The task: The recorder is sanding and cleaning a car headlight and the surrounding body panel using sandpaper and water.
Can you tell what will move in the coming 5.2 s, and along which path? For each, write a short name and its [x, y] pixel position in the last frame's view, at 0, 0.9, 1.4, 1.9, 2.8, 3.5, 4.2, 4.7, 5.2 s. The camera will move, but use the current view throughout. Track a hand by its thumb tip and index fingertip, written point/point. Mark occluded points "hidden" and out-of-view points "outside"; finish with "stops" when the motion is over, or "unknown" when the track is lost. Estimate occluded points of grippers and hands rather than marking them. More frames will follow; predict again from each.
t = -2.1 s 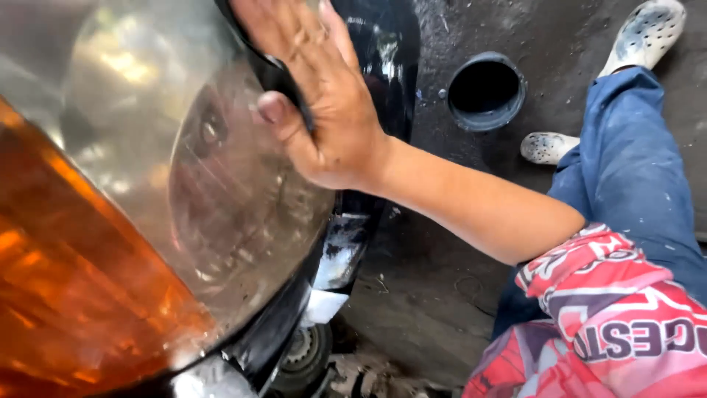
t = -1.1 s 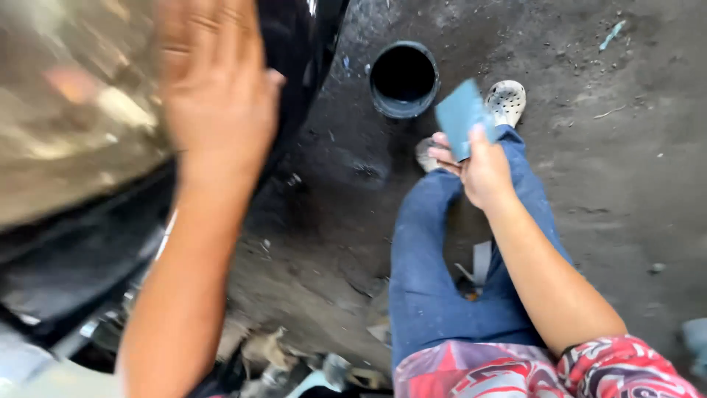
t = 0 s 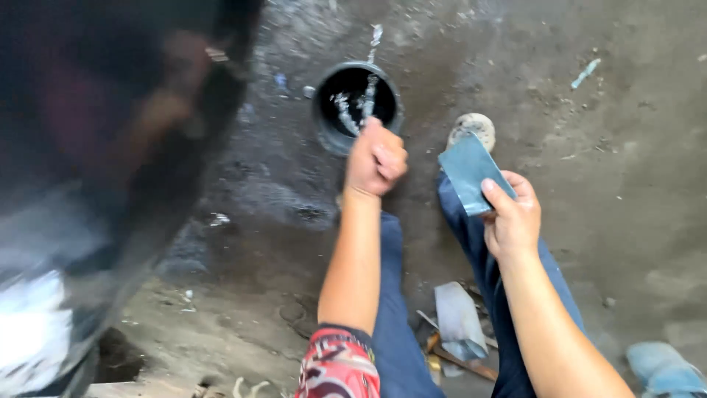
folded blue-gray sandpaper: [475, 174] [369, 212] hidden hidden hidden hidden hidden hidden hidden

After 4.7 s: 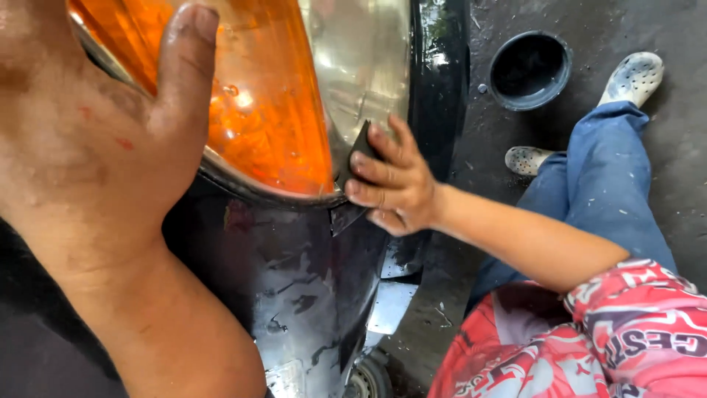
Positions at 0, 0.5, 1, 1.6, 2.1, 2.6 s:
folded blue-gray sandpaper: [359, 155] [370, 137] [303, 112] [379, 163] [367, 192] [361, 174]
left hand: [176, 84]/[76, 26] [181, 72]/[123, 82] [167, 66]/[143, 101] [219, 124]/[211, 140] [199, 143]/[195, 157] [164, 74]/[161, 102]
right hand: [367, 181]/[344, 149] [359, 200]/[336, 181] [339, 189]/[301, 172] [347, 185]/[338, 141] [330, 168]/[321, 154] [334, 173]/[329, 159]

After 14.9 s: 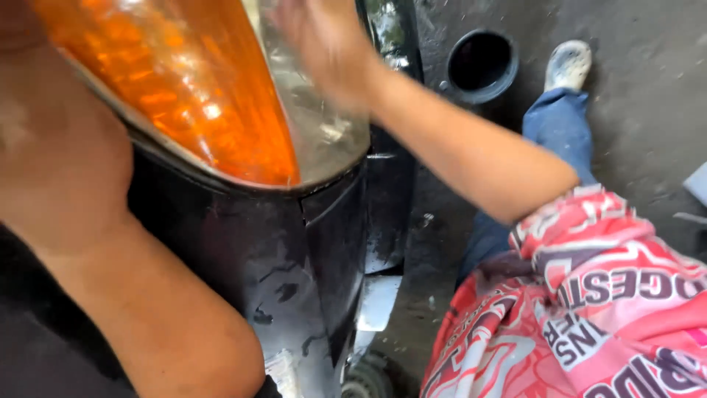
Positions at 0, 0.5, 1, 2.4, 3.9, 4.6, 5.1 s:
left hand: [46, 103]/[31, 47] outside/[61, 35] outside outside outside outside outside
right hand: [291, 73]/outside [243, 81]/[210, 19] outside outside outside outside outside

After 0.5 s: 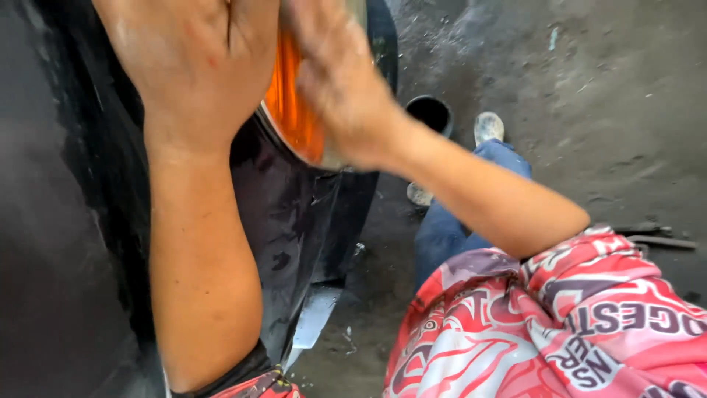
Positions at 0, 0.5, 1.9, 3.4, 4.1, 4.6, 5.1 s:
folded blue-gray sandpaper: hidden outside outside outside outside outside [442, 67]
left hand: outside outside outside outside outside outside [345, 33]/[339, 18]
right hand: [307, 65]/[298, 16] [318, 4]/outside outside outside outside [363, 15]/outside [465, 89]/[443, 76]

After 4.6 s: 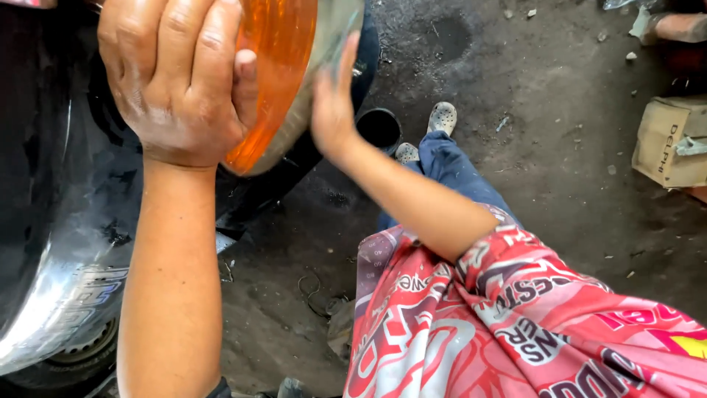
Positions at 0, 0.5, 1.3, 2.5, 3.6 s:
folded blue-gray sandpaper: [340, 51] [364, 140] [476, 116] [290, 6] [293, 55]
left hand: [233, 57]/[227, 7] [312, 62]/[313, 48] [475, 134]/[463, 129] outside/[263, 22] [279, 30]/[269, 71]
right hand: [324, 71]/[349, 34] [369, 167]/[365, 143] [471, 103]/[470, 91] unknown

